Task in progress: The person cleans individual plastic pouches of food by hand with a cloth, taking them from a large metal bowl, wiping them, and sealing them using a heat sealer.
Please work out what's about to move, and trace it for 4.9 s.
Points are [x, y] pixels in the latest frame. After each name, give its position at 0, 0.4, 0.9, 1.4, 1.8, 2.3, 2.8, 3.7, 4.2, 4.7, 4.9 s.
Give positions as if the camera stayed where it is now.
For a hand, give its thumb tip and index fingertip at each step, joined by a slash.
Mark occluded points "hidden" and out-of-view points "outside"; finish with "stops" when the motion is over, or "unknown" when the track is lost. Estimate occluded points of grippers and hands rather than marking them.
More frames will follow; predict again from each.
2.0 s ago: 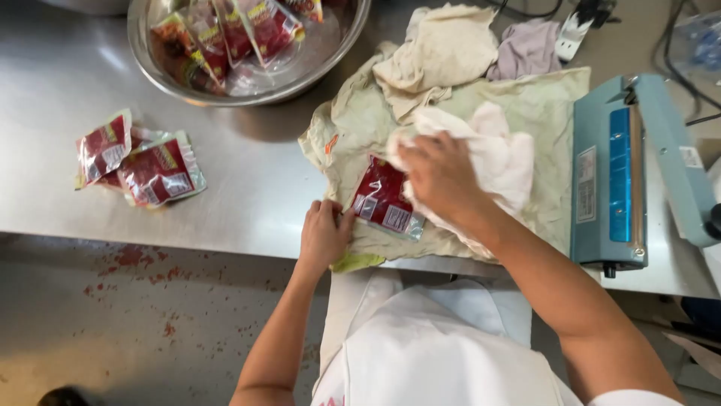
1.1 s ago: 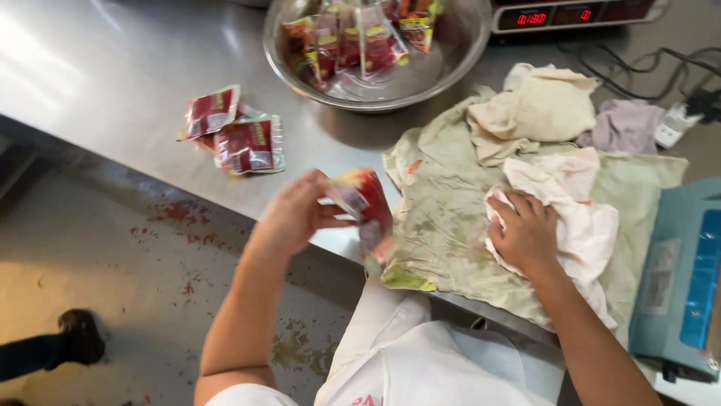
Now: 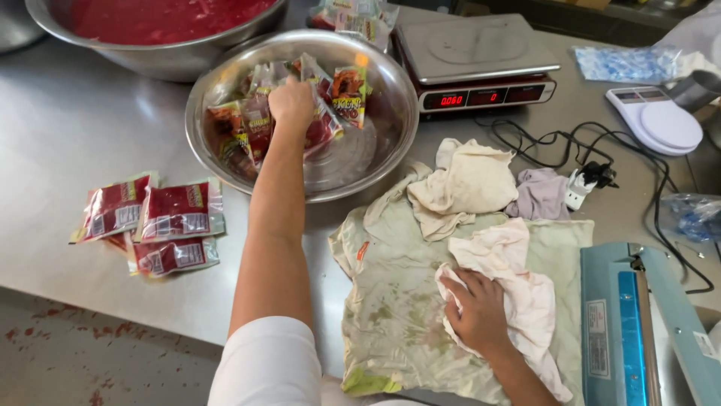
red food pouch: [315, 122] [351, 98] [454, 308] [463, 343] [462, 340] [469, 348] [468, 343] [456, 329] [456, 333] [455, 331] [456, 326]
white-pink wiping cloth: [509, 293] [555, 281] [536, 282] stops
left hand: [304, 99]/[301, 97] [327, 69]/[338, 75] [435, 303]/[448, 302] [447, 317]/[454, 309] [461, 308]/[454, 302] [482, 339]/[479, 337] [465, 333]/[467, 329] [421, 314]/[422, 314] [421, 312]/[417, 314] [424, 311]/[415, 325] [422, 308]/[412, 321]
right hand: [451, 298]/[442, 280] [505, 256]/[516, 244] [485, 305]/[483, 305] [496, 349]/[492, 351] [495, 349]/[492, 353] [491, 346]/[488, 348] [495, 344]/[492, 345] [500, 341]/[502, 344] [499, 343]/[499, 347] [499, 336]/[495, 342] [498, 332]/[496, 341]

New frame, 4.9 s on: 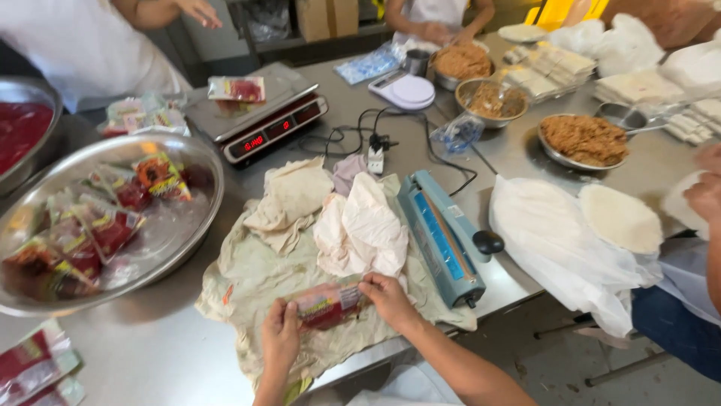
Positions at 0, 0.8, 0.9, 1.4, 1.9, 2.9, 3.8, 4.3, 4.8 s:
red food pouch: [328, 303] [327, 306] [323, 308] hidden hidden [310, 319] [305, 333] [292, 319] [288, 321]
white-pink wiping cloth: [362, 229] [359, 242] [363, 241] [313, 327] [339, 308] [383, 259] [325, 289] [362, 243] [349, 229]
left hand: [292, 307]/[291, 323] [290, 308]/[292, 304] [289, 306]/[293, 305] [293, 311]/[292, 305] [287, 317]/[293, 330] [280, 320]/[280, 320] [285, 325]/[290, 327] [269, 333]/[270, 335] [263, 328]/[242, 311]
right hand: [359, 286]/[362, 294] [363, 249]/[353, 223] [367, 230]/[366, 217] [284, 368]/[246, 307] [312, 330]/[308, 308] [385, 236]/[383, 223] [313, 330]/[304, 312] [341, 257]/[324, 211] [292, 316]/[304, 312]

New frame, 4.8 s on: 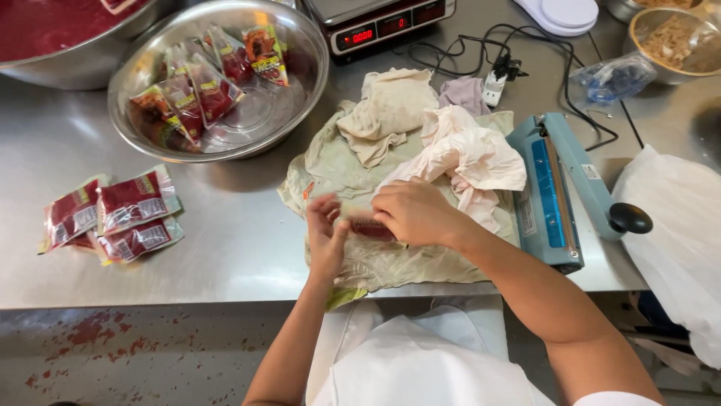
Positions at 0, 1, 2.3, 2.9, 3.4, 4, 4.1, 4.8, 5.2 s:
red food pouch: [370, 223] [531, 192] [523, 193] [525, 192] [523, 198] [526, 191] [526, 191] [541, 180] [484, 207]
left hand: [346, 222]/[327, 199] [516, 189]/[509, 187] [511, 191]/[508, 189] [508, 189]/[507, 189] [503, 193]/[503, 193] [504, 188]/[505, 185] [503, 188]/[505, 186] [540, 188]/[531, 166] [468, 221]/[469, 187]
right hand: [375, 220]/[387, 220] [561, 182]/[554, 180] [577, 232]/[583, 223] [577, 232]/[583, 225] [586, 228]/[589, 218] [580, 229]/[585, 223] [579, 229]/[584, 223] [590, 216]/[589, 207] [538, 216]/[561, 186]

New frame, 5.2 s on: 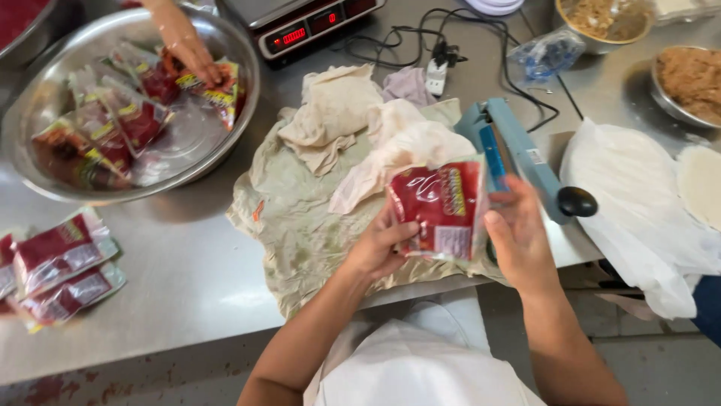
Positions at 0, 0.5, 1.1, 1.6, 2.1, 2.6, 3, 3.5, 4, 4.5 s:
red food pouch: [439, 210] [334, 245] [331, 246] [322, 249] [327, 249] [306, 250] [315, 241] [326, 248] [325, 244] [323, 237]
white-pink wiping cloth: [400, 149] [400, 149] [386, 171] [396, 187] [401, 198] [381, 203] [376, 211] [410, 199] [418, 197] [418, 201]
left hand: [425, 228]/[421, 191] [311, 237]/[314, 223] [287, 247]/[283, 249] [287, 270]/[288, 274] [285, 270]/[284, 276] [285, 277]/[282, 280] [283, 276]/[282, 277] [284, 277]/[283, 278] [297, 263]/[289, 252] [342, 268]/[341, 269]
right hand: [492, 214]/[510, 180] [374, 222]/[378, 222] [356, 212]/[344, 170] [331, 226]/[311, 218] [364, 265]/[356, 257] [305, 258]/[290, 245] [311, 310]/[289, 292] [374, 243]/[360, 228] [381, 231]/[377, 217] [388, 240]/[376, 239]

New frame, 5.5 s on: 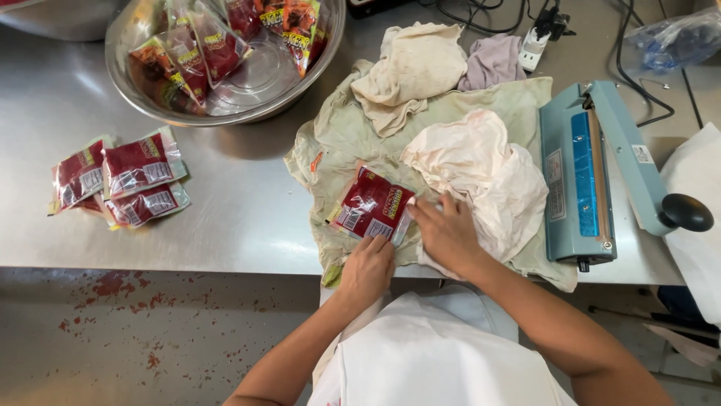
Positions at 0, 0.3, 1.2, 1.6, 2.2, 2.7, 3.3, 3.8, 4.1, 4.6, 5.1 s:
red food pouch: [373, 206] [377, 205] [146, 175] [49, 164] stops
red food pouch: [301, 33] [301, 33] [301, 33] [301, 33] [309, 20] [370, 190] [381, 208] [409, 183] [411, 184] [406, 187] [405, 190]
left hand: [391, 257]/[388, 256] [394, 254]/[392, 252] [50, 142]/[56, 149] [242, 17]/[248, 2] [274, 3]/[293, 3] [366, 155]/[375, 158] [368, 220]/[364, 198] [350, 193]/[348, 168] [383, 173]/[385, 174] [364, 171]/[367, 177] [368, 176]/[370, 178]
right hand: [422, 225]/[408, 212] [412, 252]/[397, 242] [446, 207]/[435, 198] [443, 208]/[432, 198] [445, 204]/[438, 188] [407, 201]/[403, 168] [412, 200]/[411, 199] [442, 185]/[442, 188] [441, 189]/[444, 190] [446, 192]/[450, 193] [436, 264]/[433, 226]

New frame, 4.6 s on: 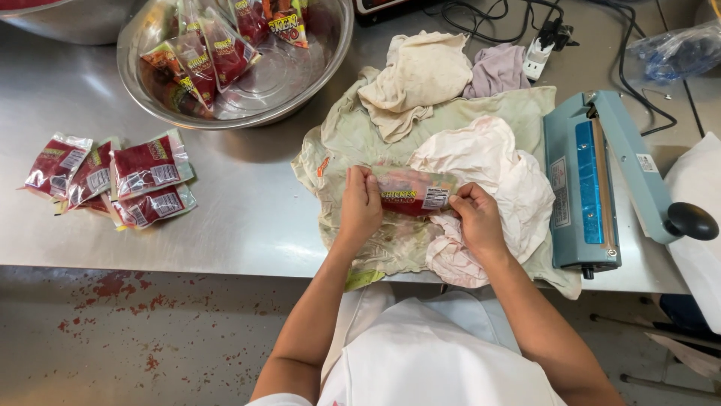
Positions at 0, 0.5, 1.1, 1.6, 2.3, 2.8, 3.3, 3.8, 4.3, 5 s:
red food pouch: [410, 192] [409, 194] hidden hidden hidden hidden [398, 203] [403, 203] [407, 202] [400, 211]
white-pink wiping cloth: [489, 194] [485, 189] [430, 155] [455, 163] [456, 138] [446, 165] [477, 167] [456, 172] [492, 166] [483, 146]
left hand: [370, 176]/[372, 181] [373, 180]/[375, 183] [356, 175]/[357, 167] [373, 191]/[369, 199] [377, 193]/[379, 194] [389, 197]/[382, 194] [380, 200]/[377, 197] [367, 200]/[364, 207] [373, 202]/[373, 201] [379, 207]/[376, 206]
right hand: [449, 197]/[453, 198] [440, 268]/[437, 231] [361, 217]/[363, 191] [397, 188]/[403, 188] [399, 208]/[386, 150] [381, 208]/[388, 198] [468, 186]/[449, 171] [380, 210]/[360, 184] [472, 166]/[464, 157] [402, 208]/[410, 195]

